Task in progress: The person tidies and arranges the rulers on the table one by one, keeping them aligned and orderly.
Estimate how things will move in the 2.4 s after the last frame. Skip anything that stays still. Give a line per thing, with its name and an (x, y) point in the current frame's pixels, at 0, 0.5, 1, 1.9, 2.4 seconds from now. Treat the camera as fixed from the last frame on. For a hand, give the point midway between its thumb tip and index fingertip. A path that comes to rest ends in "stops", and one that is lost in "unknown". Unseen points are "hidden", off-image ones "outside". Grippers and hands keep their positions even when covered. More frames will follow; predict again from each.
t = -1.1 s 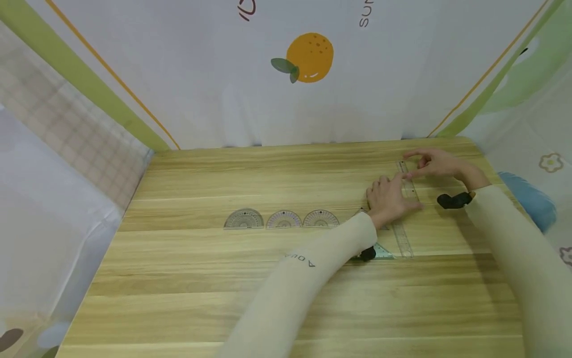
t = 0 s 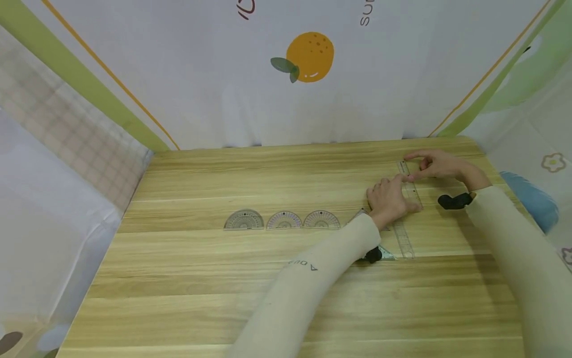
clear straight ruler with black dots: (410, 186) (411, 185) (412, 183) (414, 181) (414, 199)
left hand: (413, 192) (413, 192) (409, 193) (413, 204) (413, 222)
right hand: (405, 168) (403, 168) (404, 161) (408, 154) (406, 169)

